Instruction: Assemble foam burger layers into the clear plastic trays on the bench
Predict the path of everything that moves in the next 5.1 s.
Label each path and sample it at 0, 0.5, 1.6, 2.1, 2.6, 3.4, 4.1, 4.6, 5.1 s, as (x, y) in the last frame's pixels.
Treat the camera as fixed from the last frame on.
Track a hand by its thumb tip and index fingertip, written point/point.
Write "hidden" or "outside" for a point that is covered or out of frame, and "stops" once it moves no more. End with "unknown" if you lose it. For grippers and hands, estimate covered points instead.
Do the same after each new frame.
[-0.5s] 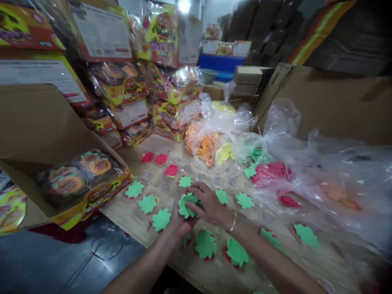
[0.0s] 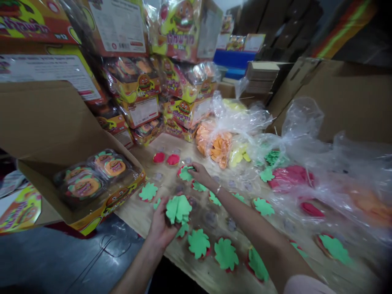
bunch of green foam lettuce pieces: (178, 209) (170, 202) (158, 198) (159, 197) (152, 201) (150, 203) outside outside outside
green foam lettuce piece: hidden hidden hidden (164, 185) (161, 184) (159, 155) stops
left hand: (172, 197)/(181, 195) (162, 190)/(171, 188) (146, 187)/(157, 182) (160, 192)/(158, 188) (152, 194)/(154, 189) (145, 198)/(151, 189) (280, 283)/(274, 273) outside outside
right hand: (189, 171)/(186, 169) (175, 183)/(173, 177) (163, 169)/(161, 165) (162, 185)/(167, 183) (163, 185)/(158, 184) (157, 172)/(156, 170) outside outside outside

